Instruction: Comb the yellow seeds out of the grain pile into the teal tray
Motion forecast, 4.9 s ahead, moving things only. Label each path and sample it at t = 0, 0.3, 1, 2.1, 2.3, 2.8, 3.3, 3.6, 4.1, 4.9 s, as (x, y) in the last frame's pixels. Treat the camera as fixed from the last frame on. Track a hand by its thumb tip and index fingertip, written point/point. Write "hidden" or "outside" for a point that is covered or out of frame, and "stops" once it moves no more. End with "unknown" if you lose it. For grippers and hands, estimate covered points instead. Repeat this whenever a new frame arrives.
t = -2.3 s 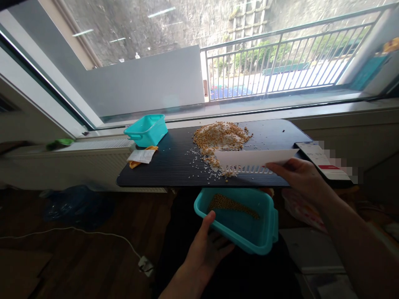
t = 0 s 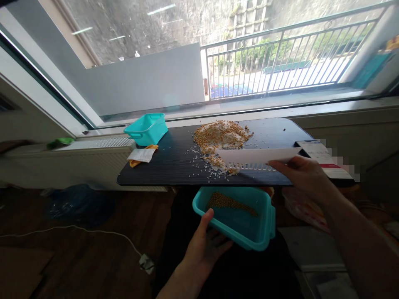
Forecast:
white slotted card comb: (257, 159) (259, 161) (254, 164) (260, 166) (265, 171) (232, 170) (255, 150) (249, 158) (258, 163) (262, 164)
right hand: (269, 163)/(271, 162) (274, 164)/(274, 162) (268, 167)/(268, 165) (275, 170)/(277, 168) (278, 173)/(280, 170) (248, 172)/(247, 168) (265, 154)/(266, 154) (264, 161)/(265, 161) (271, 167)/(273, 166) (274, 167)/(277, 166)

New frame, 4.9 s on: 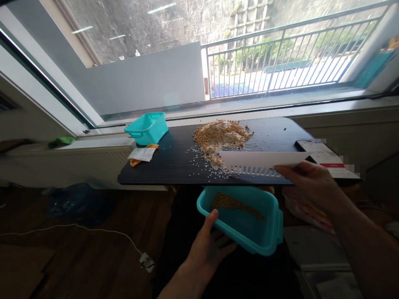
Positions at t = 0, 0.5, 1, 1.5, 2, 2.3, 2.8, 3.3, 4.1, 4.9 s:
teal plastic tray with seeds: (239, 218) (239, 219) (238, 218) (236, 217) (236, 217) (235, 217) (236, 217) (221, 214) (194, 207) (194, 209)
white slotted card comb: (262, 164) (262, 167) (261, 159) (215, 134) (215, 141) (215, 144) (214, 148) (219, 145) (193, 174) (191, 170)
left hand: (214, 208)/(224, 213) (214, 209)/(223, 213) (213, 209)/(222, 214) (210, 209)/(222, 213) (210, 209)/(221, 212) (211, 209)/(222, 212) (210, 209)/(221, 212) (195, 207)/(208, 213) (173, 206)/(186, 209) (173, 208)/(184, 212)
right hand: (274, 166)/(277, 165) (276, 170)/(277, 169) (274, 162)/(275, 160) (226, 136)/(226, 135) (226, 143)/(226, 141) (228, 145)/(227, 144) (228, 149)/(226, 148) (231, 147)/(230, 146) (210, 169)/(208, 168) (209, 168)/(209, 172)

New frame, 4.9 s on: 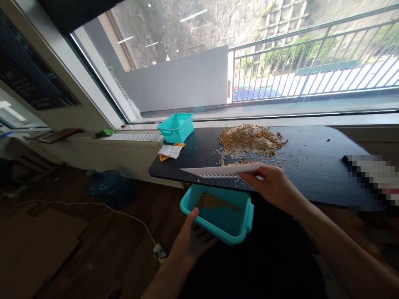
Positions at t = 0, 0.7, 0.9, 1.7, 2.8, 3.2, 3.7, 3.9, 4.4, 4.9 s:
teal plastic tray with seeds: (217, 212) (243, 218) (256, 218) (255, 225) stops
white slotted card comb: (221, 172) (267, 191) (288, 188) (279, 173) (279, 174) (278, 177) (281, 174) (277, 177) (281, 179) (264, 178)
left hand: (197, 207)/(206, 212) (215, 209)/(230, 219) (225, 209)/(239, 220) (229, 212)/(240, 221) (229, 212)/(237, 220) stops
right hand: (241, 173)/(240, 177) (292, 201)/(287, 208) (317, 200)/(310, 209) (301, 184)/(297, 182) (298, 184)/(296, 180) (296, 186)/(293, 181) (296, 183)/(294, 180) (296, 186)/(294, 181) (297, 188)/(295, 184) (282, 185)/(279, 178)

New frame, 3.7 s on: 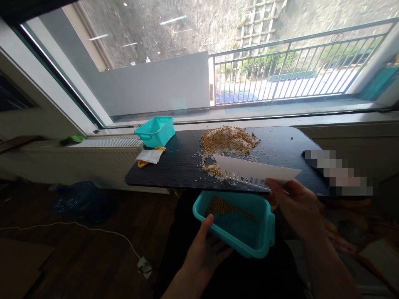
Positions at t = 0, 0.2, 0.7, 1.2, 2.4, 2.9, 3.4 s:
white slotted card comb: (254, 172) (251, 174) (253, 176) (240, 177) (240, 167) (242, 167) (246, 168)
right hand: (265, 179)/(265, 176) (265, 181)/(264, 177) (266, 184)/(265, 180) (254, 182)/(253, 176) (254, 172)/(253, 170) (255, 173)/(255, 169) (259, 175)/(258, 173)

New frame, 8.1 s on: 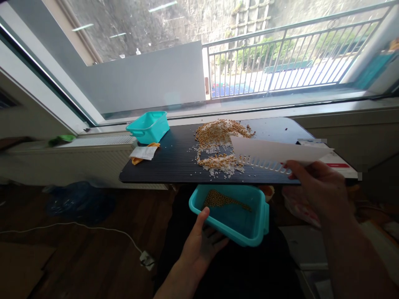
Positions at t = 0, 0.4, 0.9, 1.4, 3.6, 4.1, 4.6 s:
teal plastic tray with seeds: (229, 213) (232, 215) (242, 217) stops
white slotted card comb: (276, 155) (274, 155) (264, 160) (265, 160) (263, 164) (264, 167) (259, 161)
left hand: (206, 207)/(215, 211) (209, 208)/(218, 212) (218, 207)/(227, 211) stops
right hand: (285, 163)/(289, 169) (285, 160)/(287, 165) (279, 161)/(279, 163) (279, 164)/(279, 166) (279, 166)/(281, 169) (280, 169)/(281, 171) (274, 164)/(277, 167)

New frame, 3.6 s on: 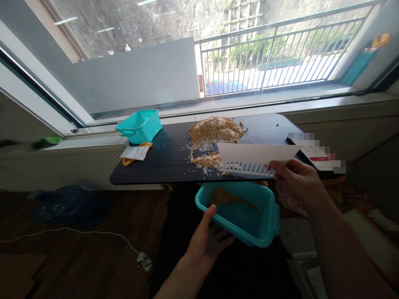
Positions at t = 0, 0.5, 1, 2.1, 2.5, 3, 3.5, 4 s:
white slotted card comb: (256, 159) (256, 162) (251, 157) (247, 163) (264, 153) (258, 155) (271, 159) (275, 163)
right hand: (270, 161)/(273, 164) (271, 164)/(272, 166) (266, 159)/(269, 162) (265, 165)/(265, 166) (275, 156)/(279, 158) (272, 157)/(276, 159) (282, 163)/(286, 164) (286, 168)/(290, 168)

